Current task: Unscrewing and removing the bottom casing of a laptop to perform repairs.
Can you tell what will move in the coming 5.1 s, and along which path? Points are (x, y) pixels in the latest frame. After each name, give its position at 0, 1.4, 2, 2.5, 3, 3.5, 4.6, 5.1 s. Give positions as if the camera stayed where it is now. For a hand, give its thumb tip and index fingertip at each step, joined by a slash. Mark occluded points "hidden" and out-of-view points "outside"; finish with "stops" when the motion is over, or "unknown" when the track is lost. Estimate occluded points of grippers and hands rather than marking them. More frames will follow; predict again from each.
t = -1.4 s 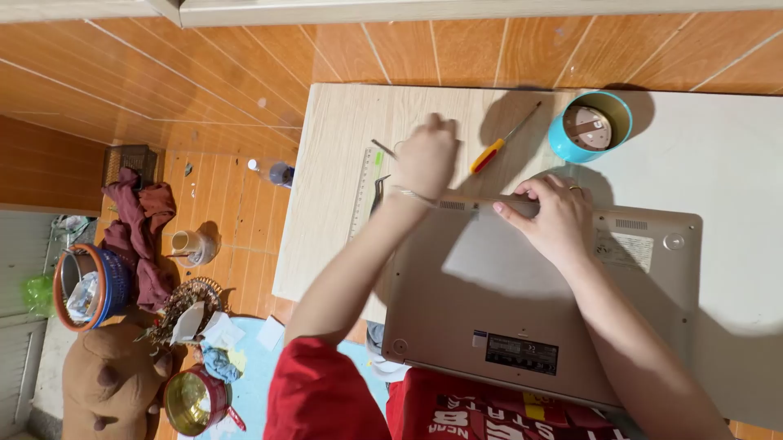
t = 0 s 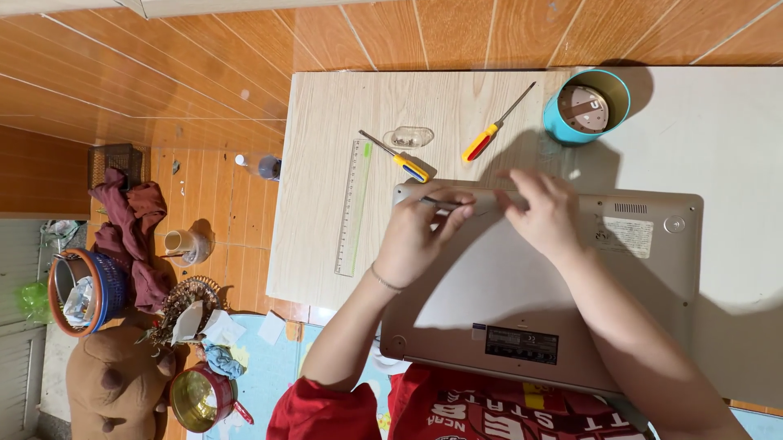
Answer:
curved metal tweezers: (443, 204) (437, 159) (428, 158) (402, 192) (385, 228) (387, 227) (389, 225) (428, 182)
left hand: (470, 211)/(469, 203) (457, 172)/(450, 180) (449, 166)/(448, 178) (422, 197)/(422, 195) (403, 227)/(408, 225) (406, 228)/(412, 224) (407, 226)/(412, 223) (444, 184)/(444, 176)
right hand: (500, 190)/(503, 175) (508, 182)/(511, 175) (507, 184)/(509, 176) (469, 208)/(475, 196) (467, 197)/(473, 191) (467, 194)/(474, 194) (470, 200)/(478, 195) (499, 193)/(504, 184)

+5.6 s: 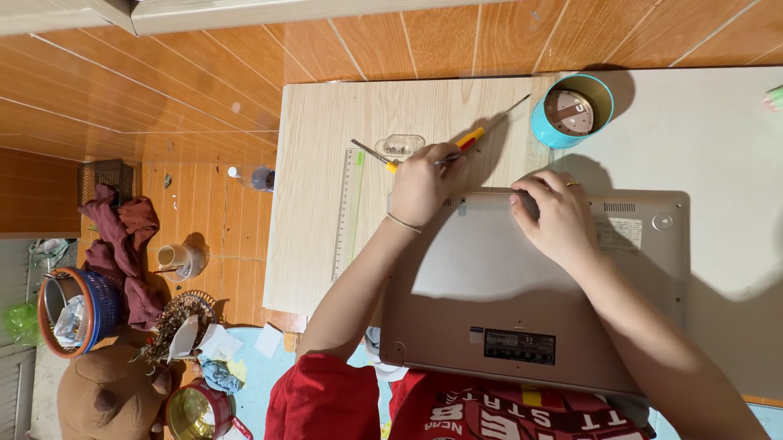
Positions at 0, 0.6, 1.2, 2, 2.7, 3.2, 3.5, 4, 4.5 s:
silver laptop: (536, 290) (536, 290) (536, 290) (536, 290) (536, 283) (525, 279) (526, 277) (553, 280) (584, 274)
curved metal tweezers: (450, 158) (452, 149) (359, 149) (358, 201) (365, 219) stops
left hand: (462, 161)/(456, 151) (466, 150)/(458, 144) (376, 146)/(372, 144) (354, 228)/(361, 209) (474, 209)/(482, 193) (546, 183)/(521, 191) (567, 170)/(525, 194) (556, 186)/(529, 188) (557, 182)/(538, 175)
right hand: (513, 198)/(517, 188) (513, 198)/(517, 189) (512, 196)/(518, 187) (515, 196)/(516, 187) (628, 421)/(613, 415) (538, 370)/(536, 374) (537, 360)/(512, 374) (558, 364)/(557, 350) (598, 396)/(598, 393)

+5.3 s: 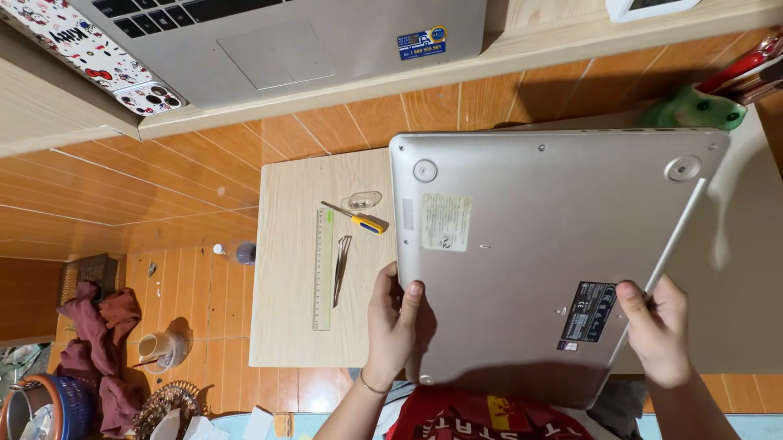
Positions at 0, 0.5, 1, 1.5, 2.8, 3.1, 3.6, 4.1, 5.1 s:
silver laptop: (532, 257) (543, 258) (540, 266) (509, 291) stops
yellow and blue screwdriver: (356, 219) (356, 219) (356, 219) (356, 219) (356, 219) (356, 219) (356, 219) (362, 215) (484, 182)
teal round tin: (495, 152) (495, 152) (495, 152) (495, 152) (491, 179) stops
left hand: (418, 283)/(413, 267) (465, 335)/(458, 322) (450, 310)/(446, 297) (415, 300)/(415, 281) (436, 282)/(420, 269) (436, 280)/(421, 266) (357, 268)/(351, 262) (360, 237)/(370, 220) (485, 192)/(484, 177)
right hand: (625, 285)/(619, 275) (621, 223)/(624, 227) (622, 237)/(622, 253) (587, 281)/(586, 294) (528, 172)/(507, 165) (572, 162)/(526, 171) (593, 164)/(546, 166) (547, 174)/(557, 152) (501, 226)/(520, 181)

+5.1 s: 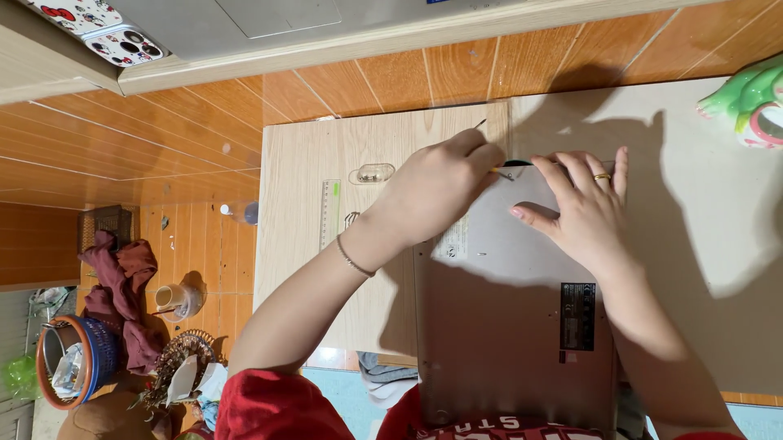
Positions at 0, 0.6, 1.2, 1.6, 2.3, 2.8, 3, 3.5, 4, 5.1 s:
yellow and blue screwdriver: (492, 170) (438, 175) (384, 180) (380, 223) (384, 209) stops
yellow and red screwdriver: (478, 125) (478, 125) (478, 125) (478, 125) (431, 151) (487, 162) (507, 167) hidden hidden hidden
left hand: (496, 177)/(495, 159) (493, 171)/(504, 160) (387, 185)/(381, 176) (385, 240)/(382, 235) (432, 158)/(422, 152) (475, 168)/(473, 156) (478, 172)/(482, 166) (497, 178)/(497, 172) (506, 173)/(501, 174) (530, 182)/(527, 177)

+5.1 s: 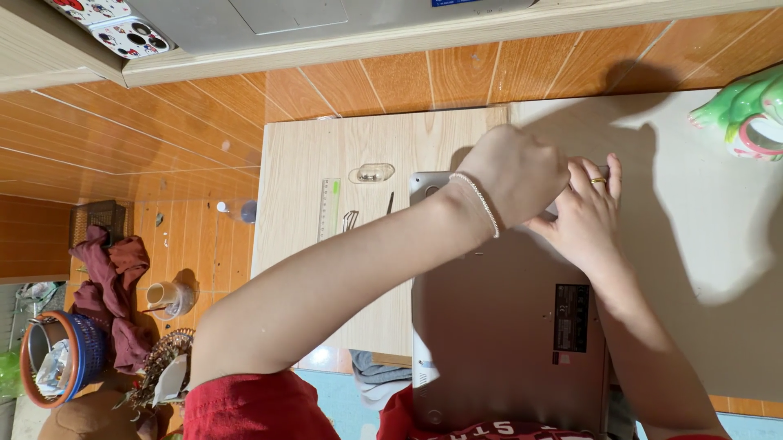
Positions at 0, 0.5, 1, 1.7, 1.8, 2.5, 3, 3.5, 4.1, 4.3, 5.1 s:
left hand: (532, 185)/(528, 180) (531, 184)/(559, 156) (528, 177)/(528, 178) (534, 176)/(539, 174) (533, 178)/(545, 168) (531, 175)/(530, 173) (531, 184)/(545, 160) (528, 162)/(522, 159) (525, 177)/(533, 157) (518, 167)/(510, 169) (515, 167)/(507, 163)

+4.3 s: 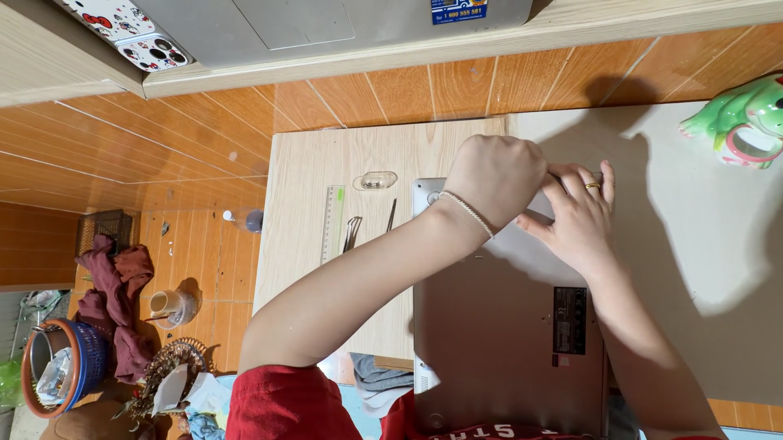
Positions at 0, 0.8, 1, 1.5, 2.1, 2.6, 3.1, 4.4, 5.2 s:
yellow and blue screwdriver: (391, 216) (391, 216) (391, 216) (391, 216) (391, 216) (391, 216) (391, 216) (457, 223) (459, 235)
yellow and red screwdriver: hidden hidden hidden (480, 182) (397, 245) (402, 236) stops
left hand: (517, 174)/(509, 177) (514, 174)/(506, 170) (509, 175)/(506, 171) (472, 163)/(445, 178) (400, 258)/(389, 242) (396, 249)/(384, 240) (375, 255)/(364, 248) (454, 229)/(447, 219) (451, 240)/(449, 235)
right hand: (516, 219)/(538, 178) (513, 217)/(539, 178) (511, 216)/(536, 175) (510, 216)/(535, 172) (513, 213)/(519, 174) stops

